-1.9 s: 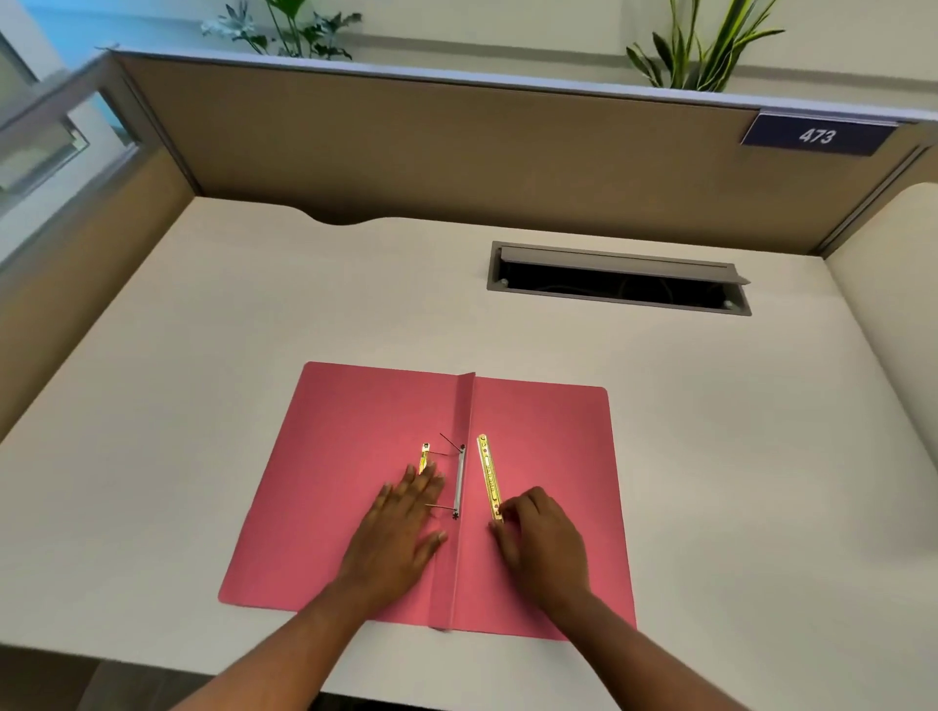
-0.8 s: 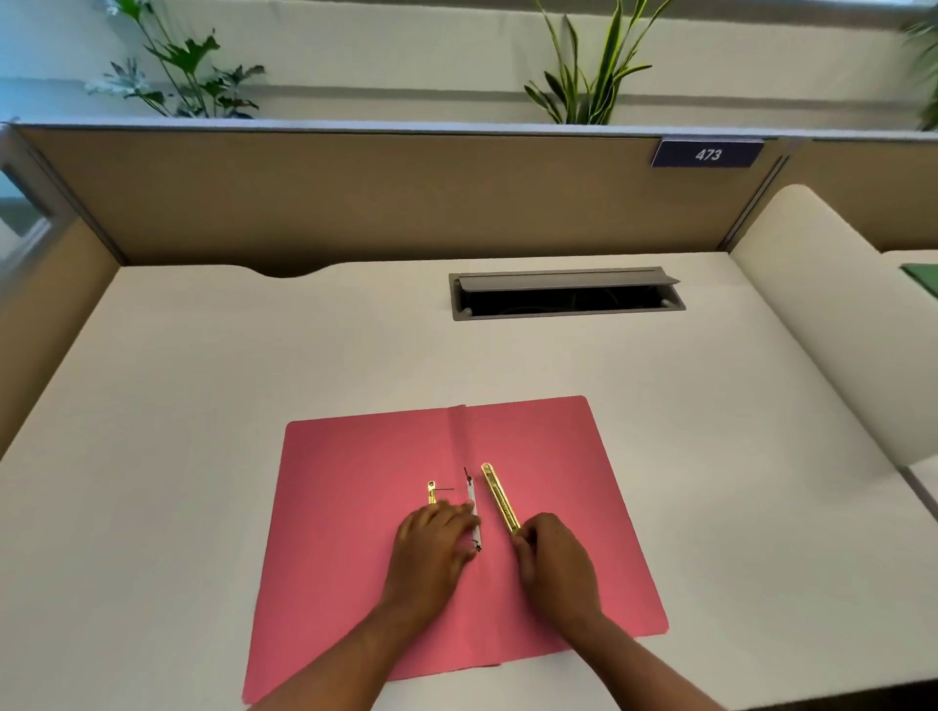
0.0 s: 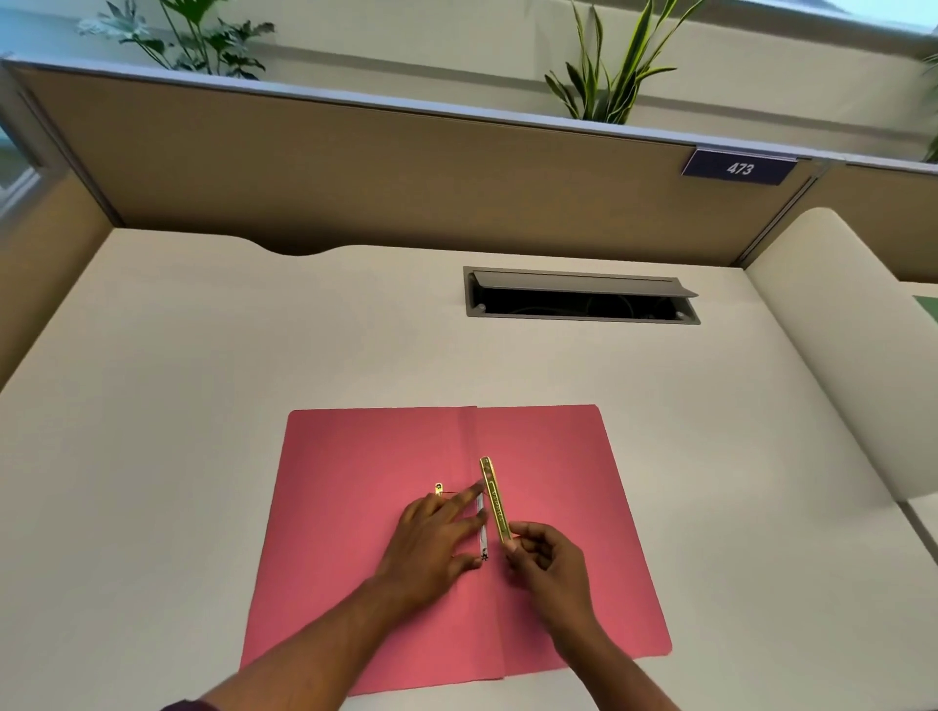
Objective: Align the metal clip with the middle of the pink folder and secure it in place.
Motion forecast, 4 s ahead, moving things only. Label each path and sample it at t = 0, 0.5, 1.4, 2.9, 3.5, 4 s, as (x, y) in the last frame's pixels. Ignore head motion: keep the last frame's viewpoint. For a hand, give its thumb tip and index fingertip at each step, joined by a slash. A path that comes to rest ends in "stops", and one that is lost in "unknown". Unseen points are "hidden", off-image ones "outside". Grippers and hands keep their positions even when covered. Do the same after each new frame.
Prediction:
gold metal clip bar: (495, 500) (499, 507) (498, 522) (483, 518) (489, 518) (481, 516)
left hand: (484, 562)/(489, 509) (482, 562)/(487, 505) (482, 562)/(486, 508) (484, 560)/(486, 553) (485, 560)/(484, 555) (485, 550)/(488, 549)
right hand: (508, 548)/(510, 531) (511, 555)/(514, 538) (513, 569)/(512, 555) (500, 564)/(498, 547) (506, 561)/(501, 549) (499, 562)/(500, 550)

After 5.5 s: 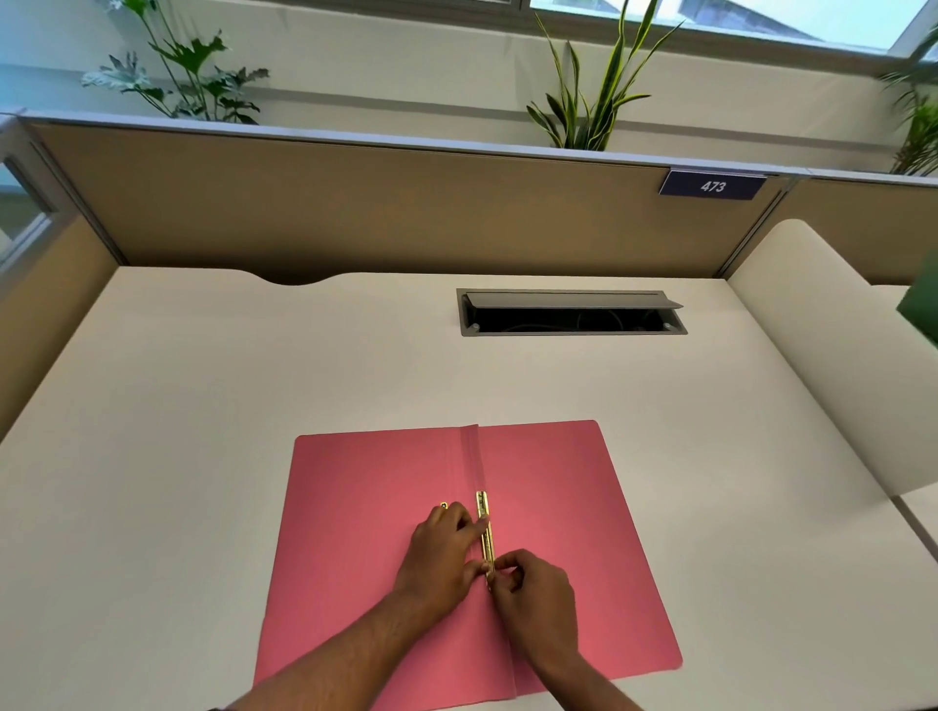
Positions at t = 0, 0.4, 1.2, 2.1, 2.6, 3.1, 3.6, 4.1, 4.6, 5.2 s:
right hand: (499, 576)/(493, 569) (492, 586)/(492, 575) (503, 579)/(502, 572) (488, 608)/(492, 606) (506, 614)/(507, 618) (496, 517)/(491, 498) (493, 491)/(487, 493) (466, 492)/(470, 485) (487, 486)/(493, 457) (475, 485)/(479, 479)

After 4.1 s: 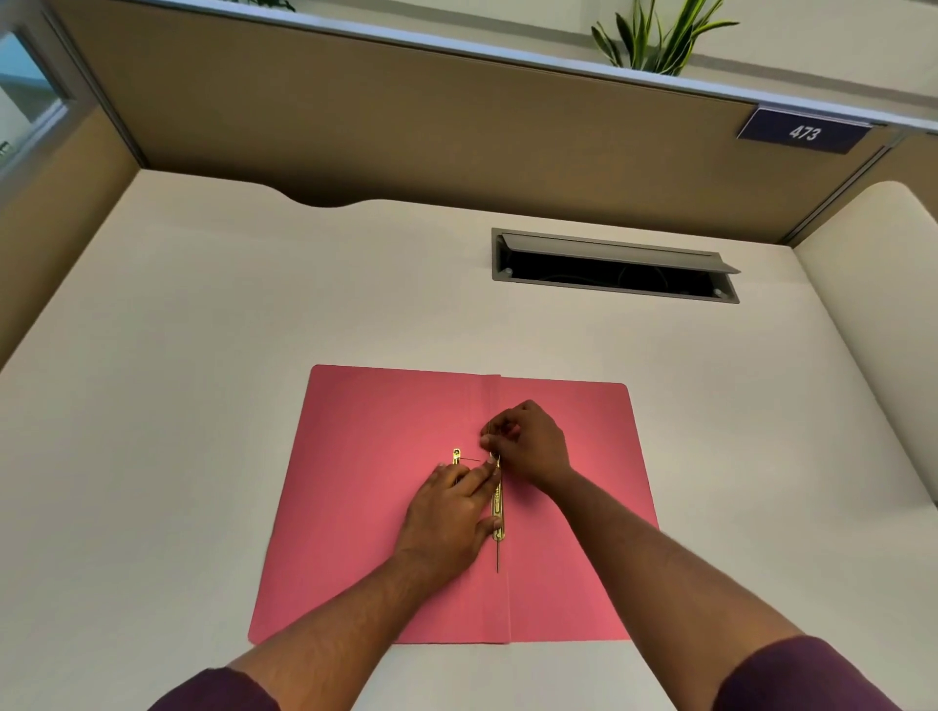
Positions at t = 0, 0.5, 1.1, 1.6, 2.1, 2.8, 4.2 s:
gold metal clip bar: (497, 493) (500, 498) (503, 505) (510, 503) (509, 496) (523, 513) (576, 537)
left hand: (499, 517)/(497, 464) (499, 522)/(496, 468) (498, 515)/(499, 465) (498, 515)/(499, 466) (497, 518)/(497, 467) (497, 516)/(499, 465) (464, 529)/(448, 474)
right hand: (481, 441)/(486, 435) (503, 438)/(513, 410) (491, 436)/(496, 430) (491, 435)/(491, 432) (498, 430)/(499, 427) (502, 458)/(486, 435) (518, 481)/(510, 452)

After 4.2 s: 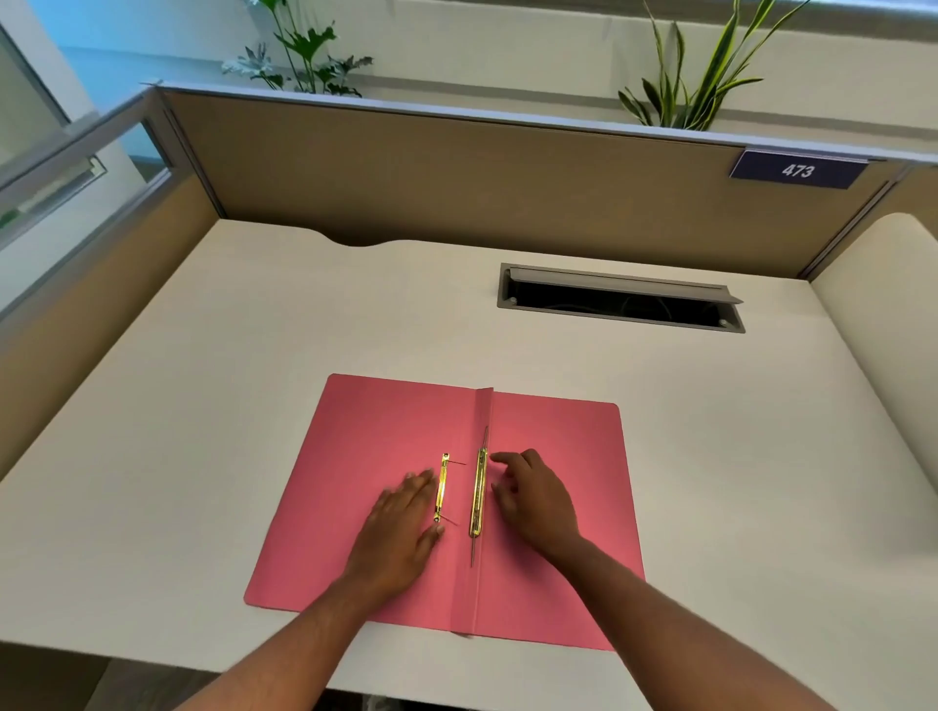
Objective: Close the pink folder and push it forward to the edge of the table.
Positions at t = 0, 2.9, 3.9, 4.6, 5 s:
pink folder: (465, 507) (490, 479) (516, 481) (512, 481) (486, 457)
left hand: (441, 521)/(431, 469) (434, 442)/(438, 440) (471, 500)/(440, 452) (444, 468)/(448, 480) (415, 447)/(420, 456)
right hand: (497, 482)/(493, 456) (638, 459)/(611, 476) (592, 486)/(611, 490) (591, 487)/(603, 491) (568, 456)/(557, 477)

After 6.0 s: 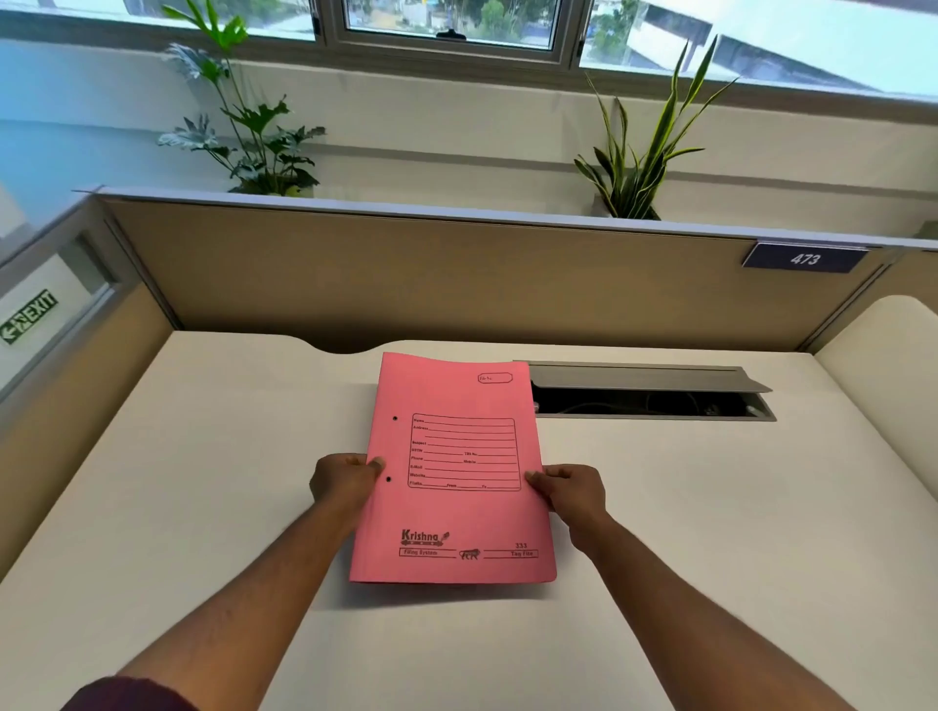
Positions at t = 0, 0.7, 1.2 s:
pink folder: (454, 465) (448, 418) (450, 416)
left hand: (383, 459)/(379, 465) (393, 412)/(377, 427) (394, 411)/(371, 425)
right hand: (526, 476)/(529, 481) (507, 419)/(516, 436) (508, 417)/(532, 434)

